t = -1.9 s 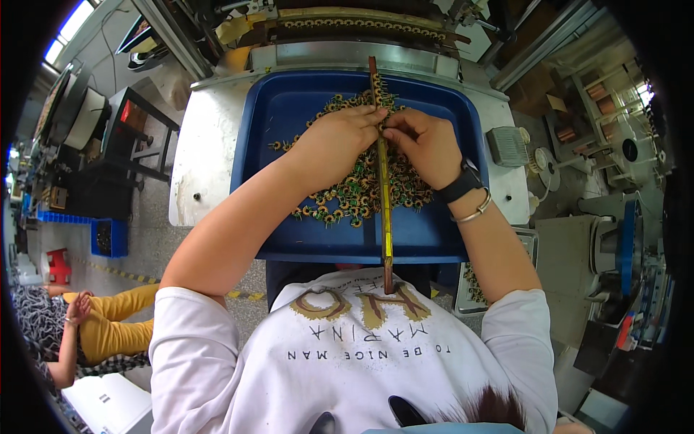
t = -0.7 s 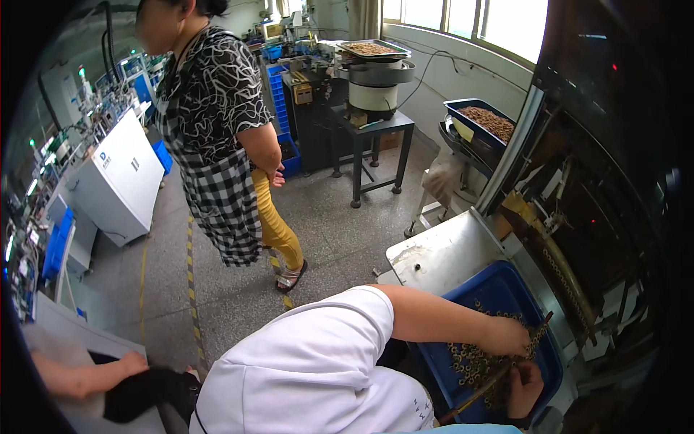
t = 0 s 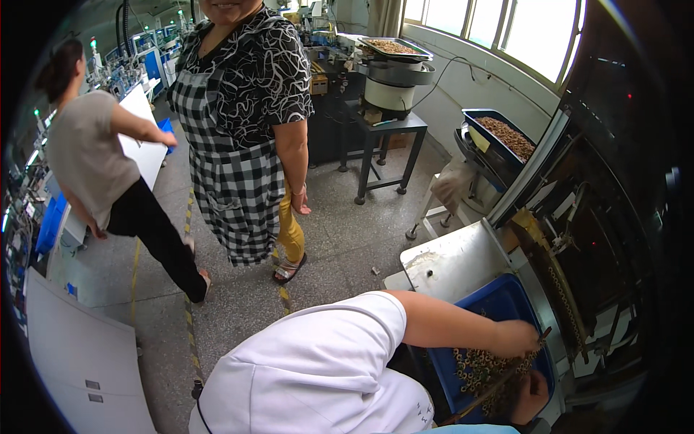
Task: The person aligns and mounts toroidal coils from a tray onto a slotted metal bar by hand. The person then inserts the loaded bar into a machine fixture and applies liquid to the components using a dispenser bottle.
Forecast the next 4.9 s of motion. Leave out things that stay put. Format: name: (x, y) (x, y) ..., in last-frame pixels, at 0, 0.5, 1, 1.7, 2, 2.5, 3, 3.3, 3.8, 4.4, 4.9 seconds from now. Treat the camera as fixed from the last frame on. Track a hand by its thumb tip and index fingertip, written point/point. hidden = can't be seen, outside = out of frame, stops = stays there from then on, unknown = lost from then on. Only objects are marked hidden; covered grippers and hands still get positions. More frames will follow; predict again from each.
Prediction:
slotted metal bar with yellow tape: (501, 381) (509, 372) (509, 372) (509, 372) (509, 372) (509, 373) (510, 372) (501, 377) (505, 369) (520, 345) (518, 348)
left hand: (520, 357)/(527, 351) (504, 333)/(508, 331) (504, 331)/(507, 328) (516, 323)/(529, 319) (515, 331)/(522, 331) (500, 355)/(508, 361) (509, 366)/(519, 362) (500, 369)/(516, 369) (502, 364)/(524, 357) (508, 337)/(526, 329) (505, 341)/(520, 334)
right hand: (528, 377)/(531, 371) (524, 383)/(525, 380) (526, 384)/(526, 385) (533, 381)/(534, 382) (534, 366)/(534, 366) (514, 370)/(518, 367) (512, 377)/(515, 377) (503, 387)/(506, 386) (519, 377)/(524, 373) (531, 367)/(530, 367) (524, 370)/(523, 371)

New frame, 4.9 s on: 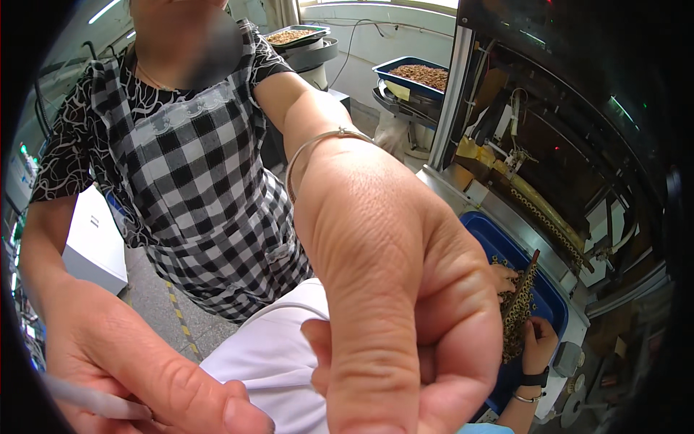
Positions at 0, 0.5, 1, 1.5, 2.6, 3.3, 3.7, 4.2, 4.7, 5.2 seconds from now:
slotted metal bar with yellow tape: (514, 309) (503, 327) (503, 328) (502, 334) (496, 331) stops
left hand: (499, 302)/(513, 290) (500, 306)/(513, 294) (500, 307)/(511, 296) (498, 308)/(511, 296) (479, 373)/(489, 418) (284, 298)/(276, 368) (505, 257)/(514, 253) (488, 273)/(496, 262) (487, 265)/(492, 252) (497, 276)/(500, 268)

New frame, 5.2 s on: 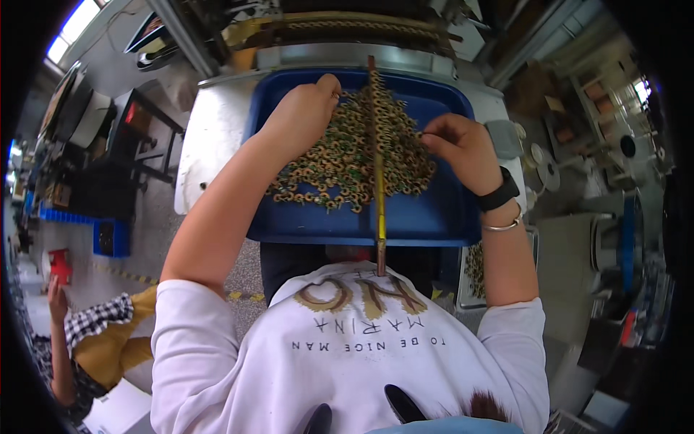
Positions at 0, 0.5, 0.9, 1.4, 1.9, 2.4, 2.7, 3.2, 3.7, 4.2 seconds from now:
left hand: (335, 102)/(333, 93) (350, 170)/(363, 159) (362, 158)/(369, 146) (380, 156)/(381, 144) (361, 150)/(366, 131) (365, 175)/(388, 149) (365, 178)/(386, 151) (310, 107)/(323, 97) (329, 104)/(330, 96) (375, 168)/(378, 161)
right hand: (430, 139)/(431, 136) (392, 173)/(394, 167) (396, 163)/(400, 150) (387, 162)/(391, 149) (404, 156)/(409, 148) (392, 184)/(395, 177) (388, 177)/(391, 167) (430, 143)/(427, 134) (448, 143)/(446, 137) (465, 154)/(467, 149)

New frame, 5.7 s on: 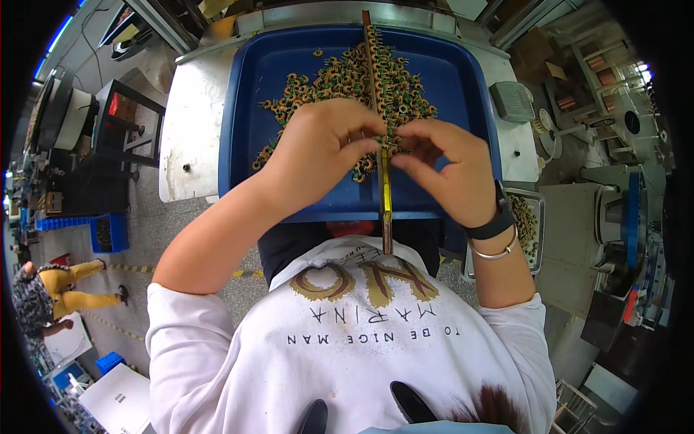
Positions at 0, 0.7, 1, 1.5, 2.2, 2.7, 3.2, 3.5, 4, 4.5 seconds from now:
toroidal coil: hidden hidden hidden (424, 124) (389, 180) hidden hidden hidden hidden hidden
left hand: (368, 153)/(379, 128) (367, 163)/(392, 129) (303, 94)/(326, 51) (297, 86)/(297, 77) (356, 178)/(376, 164) (356, 180)/(374, 165) (366, 193)/(390, 155) (366, 195)/(390, 156) (282, 95)/(294, 74) (296, 96)/(302, 83)
right hand: (403, 158)/(405, 136) (393, 172)/(394, 155) (437, 119)/(436, 106) (436, 131)/(431, 122) (400, 188)/(402, 176) (406, 184)/(405, 162) (404, 205)/(405, 190) (396, 205)/(401, 193) (446, 140)/(441, 124) (427, 166)/(434, 156)

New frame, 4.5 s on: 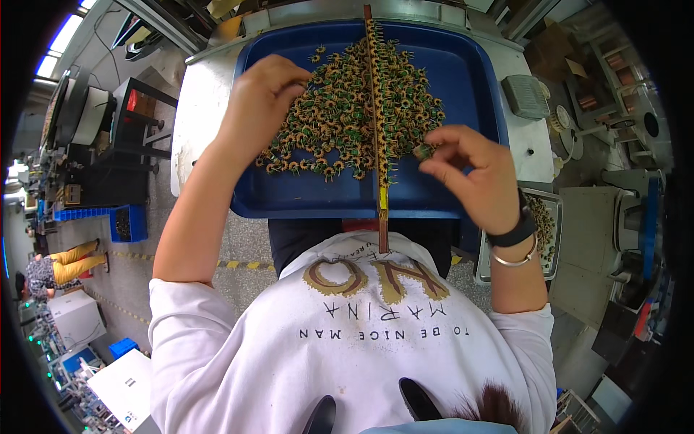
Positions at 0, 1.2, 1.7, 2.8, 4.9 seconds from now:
slotted metal bar with yellow tape: (378, 128) (386, 129) (381, 123) (381, 123) (490, 141)
slotted metal bar loaded with coils: hidden hidden outside outside (477, 122)
toroidal coil: (424, 152) (392, 198) hidden hidden hidden
left hand: (298, 93)/(304, 80) (367, 204)/(395, 178) (298, 88)/(307, 41) (228, 6)/(237, 3) (359, 254)/(377, 240)
right hand: (430, 164)/(437, 153) (403, 206)/(406, 194) (464, 108)/(464, 100) outside (599, 111)/(575, 84)

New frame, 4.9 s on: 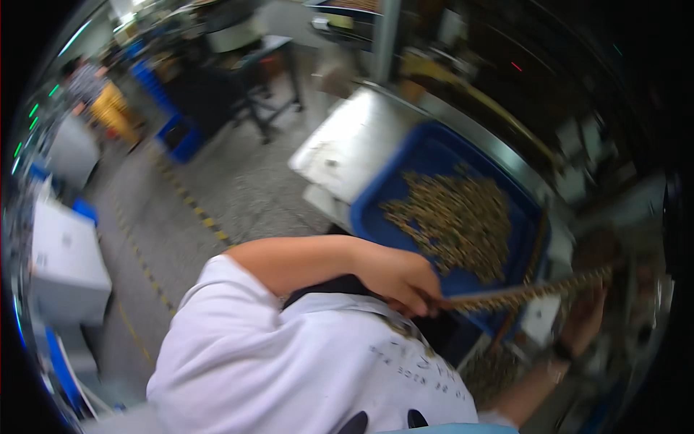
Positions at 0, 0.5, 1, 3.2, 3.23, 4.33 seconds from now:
slotted metal bar with yellow tape: (526, 291) (496, 202) (501, 129) hidden hidden hidden
left hand: (420, 312)/(431, 311) (409, 170)/(419, 168) (442, 73)/(440, 73) (393, 195)/(399, 187) (396, 196)/(402, 189) (425, 237)/(458, 208)
right hand: (603, 298)/(598, 276) (589, 234)/(581, 226) (571, 175)/(568, 174) (528, 320)/(525, 331) (524, 322)/(523, 328) (520, 255)/(518, 244)

